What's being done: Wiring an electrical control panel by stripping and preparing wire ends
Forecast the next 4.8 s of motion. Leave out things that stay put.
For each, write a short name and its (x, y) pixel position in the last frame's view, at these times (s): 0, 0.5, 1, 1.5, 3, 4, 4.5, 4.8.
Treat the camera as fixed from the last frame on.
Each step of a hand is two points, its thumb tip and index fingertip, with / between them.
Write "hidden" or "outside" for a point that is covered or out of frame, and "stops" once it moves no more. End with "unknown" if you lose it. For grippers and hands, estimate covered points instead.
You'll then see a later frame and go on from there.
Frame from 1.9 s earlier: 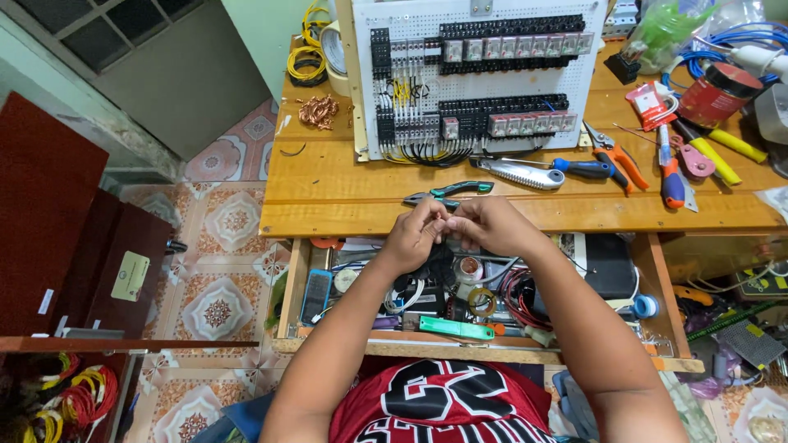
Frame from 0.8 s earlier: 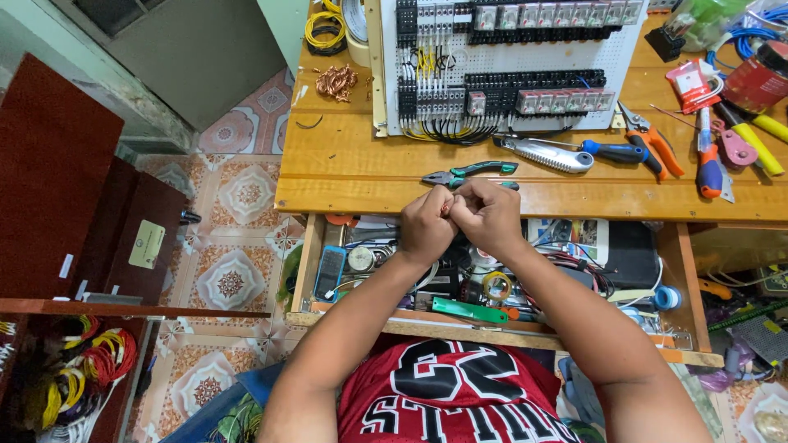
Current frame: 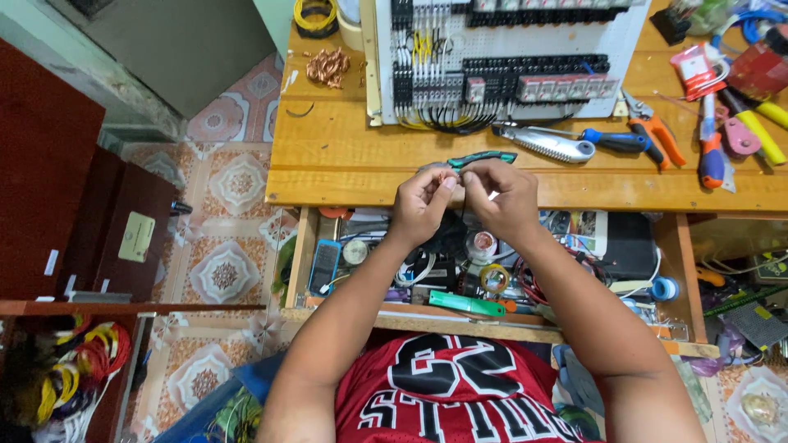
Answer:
black wire with stripped copper end: (463, 203) (466, 201) (471, 197) (450, 188) (473, 199) (555, 189) (504, 208) (487, 202)
silver utility knife: (549, 145) (549, 145) (549, 145) (549, 145) (549, 145) (549, 145) (549, 145) (526, 137)
left hand: (453, 177)/(459, 176) (460, 190)/(468, 186) (478, 217)/(474, 193) (466, 193)/(447, 191) (456, 193)/(454, 191) (406, 168)/(398, 172) (406, 181)/(404, 178) (404, 182)/(403, 177)
right hand: (465, 172)/(462, 170) (473, 186)/(475, 192) (475, 199)/(486, 200) (458, 182)/(446, 181) (480, 203)/(479, 203) (616, 200)/(612, 199) (536, 163)/(539, 148) (532, 157)/(536, 130)

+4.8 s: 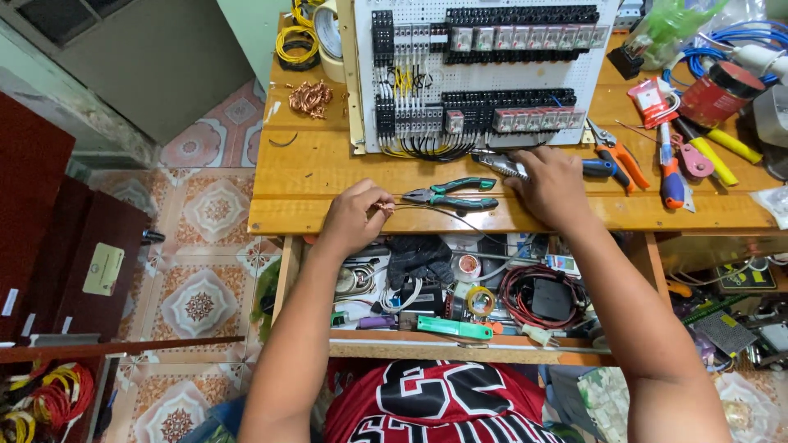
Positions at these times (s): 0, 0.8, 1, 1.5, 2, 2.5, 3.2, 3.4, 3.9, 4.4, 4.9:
black wire with stripped copper end: (473, 228) (463, 229) (461, 228) (443, 216) (481, 212) (499, 208) (476, 208) (475, 204) (447, 208) (510, 198) (392, 198)
silver utility knife: (507, 166) (486, 198) (527, 194) (473, 233) (540, 227) (562, 208) (522, 202) (519, 205) (470, 193) (412, 199) (409, 194)
green and black pliers: (448, 194) (456, 194) (498, 187) (518, 183) stops
left hand: (392, 209)/(391, 205) (391, 207)/(391, 204) (389, 207)/(391, 202) (406, 208)/(406, 204) (399, 213)/(402, 204) (403, 210)/(408, 199) (391, 202)/(391, 193) (392, 206)/(393, 198) (390, 204)/(390, 198) (385, 202)/(383, 196) (379, 201)/(380, 199)
right hand: (513, 183)/(516, 158) (479, 216)/(477, 180) (518, 208)/(519, 173) (466, 243)/(464, 213) (535, 241)/(529, 223) (561, 219)/(566, 206) (514, 211)/(516, 191) (511, 213)/(513, 193) (455, 207)/(451, 177) (406, 210)/(406, 195) (409, 202)/(408, 189)

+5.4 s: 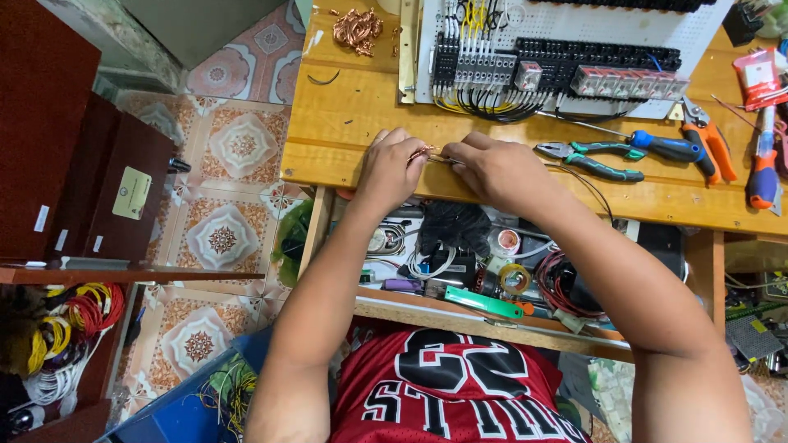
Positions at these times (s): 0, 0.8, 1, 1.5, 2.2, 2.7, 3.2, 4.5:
left hand: (422, 160)/(425, 156) (420, 159)/(420, 152) (421, 159)/(420, 154) (419, 160)/(418, 157) (421, 156)/(421, 150) (419, 153)/(425, 135) stops

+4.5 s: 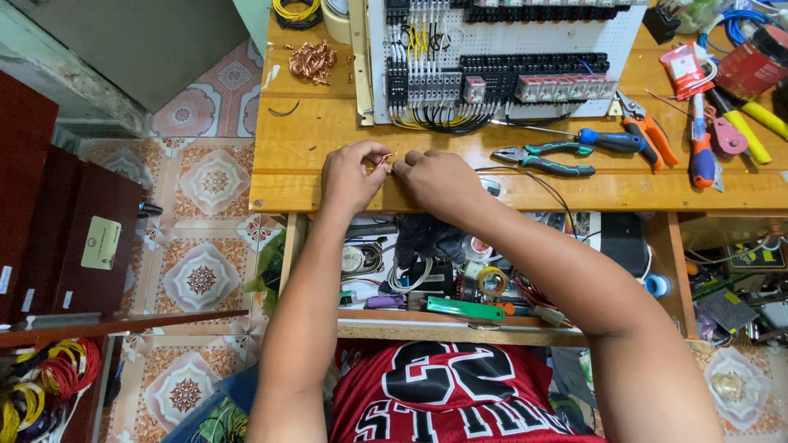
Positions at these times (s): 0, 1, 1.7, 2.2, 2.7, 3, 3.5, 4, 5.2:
silver utility knife: (443, 178) (444, 177) (446, 177) (448, 176) (451, 179) (452, 178) (454, 179) (457, 179) (471, 179)
right hand: (410, 182)/(408, 177) (409, 179)/(415, 180) (416, 177)/(409, 173) (414, 177)/(412, 177) (415, 180)/(415, 178) (415, 178)/(415, 178) (417, 176)/(415, 175) (420, 179)/(418, 177) (432, 176)/(429, 176)

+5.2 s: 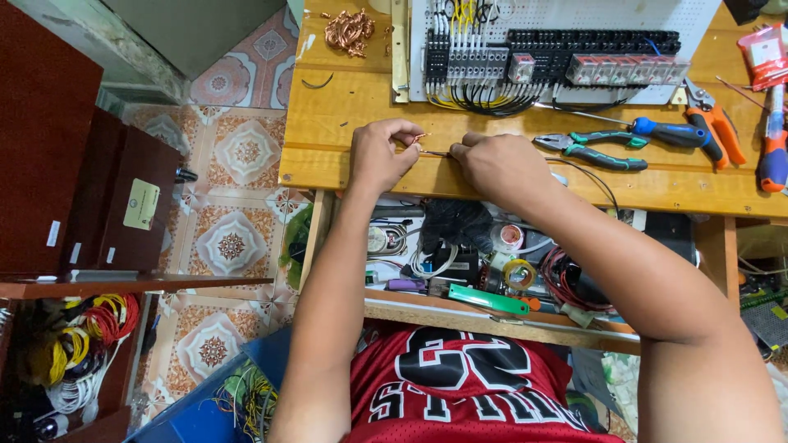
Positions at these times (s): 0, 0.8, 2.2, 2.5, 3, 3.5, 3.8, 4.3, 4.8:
black wire with stripped copper end: (554, 160) (491, 176) (535, 168) (528, 170) (523, 180) (527, 182) (508, 196) (505, 211) (497, 188)
silver utility knife: (507, 166) (575, 155) (704, 185) stops
left hand: (415, 151)/(422, 136) (409, 143)/(417, 130) (510, 148)/(502, 138) (518, 158)/(507, 147) (519, 167)/(511, 153) (534, 180)/(532, 175) (524, 180)/(528, 177) (508, 175)/(504, 168) (496, 165)/(489, 159)
right hand: (465, 160)/(462, 160) (556, 152)/(548, 133) (545, 183)/(541, 162) (536, 178)/(521, 187) (527, 193)/(518, 192) (516, 195)/(523, 187) (509, 193)/(514, 177) (507, 189)/(515, 183) (506, 187)/(511, 177)

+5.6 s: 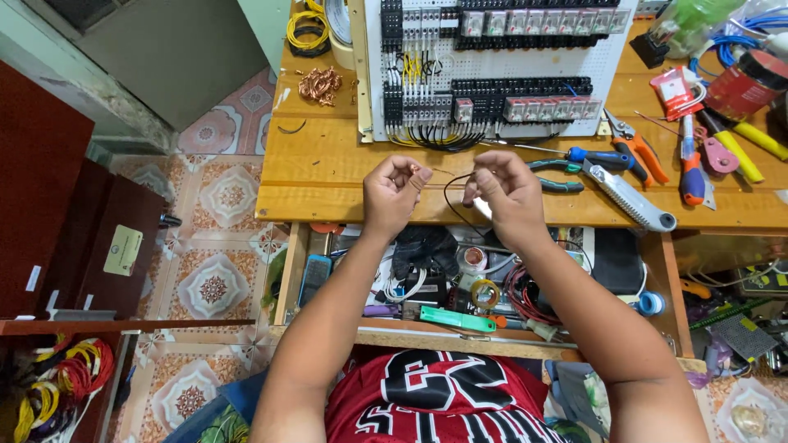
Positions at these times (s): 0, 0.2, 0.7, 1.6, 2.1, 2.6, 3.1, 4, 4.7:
black wire with stripped copper end: (453, 206) (459, 201) (427, 210) (452, 196) (434, 207) (427, 206) (445, 213) (472, 199) (472, 202)
left hand: (428, 169)/(420, 166) (439, 177)/(431, 172) (412, 157)/(414, 159) (393, 153)/(398, 151) (386, 150)/(391, 148) (381, 145)/(387, 144) (416, 165)/(413, 162) (424, 180)/(427, 172) (433, 189)/(424, 179)
right hand: (479, 172)/(478, 161) (490, 159)/(483, 159) (442, 197)/(438, 203) (435, 238)/(431, 251) (440, 248)/(436, 261) (441, 252)/(438, 261) (473, 221)/(478, 174) (468, 211)/(475, 200) (468, 207)/(464, 211)

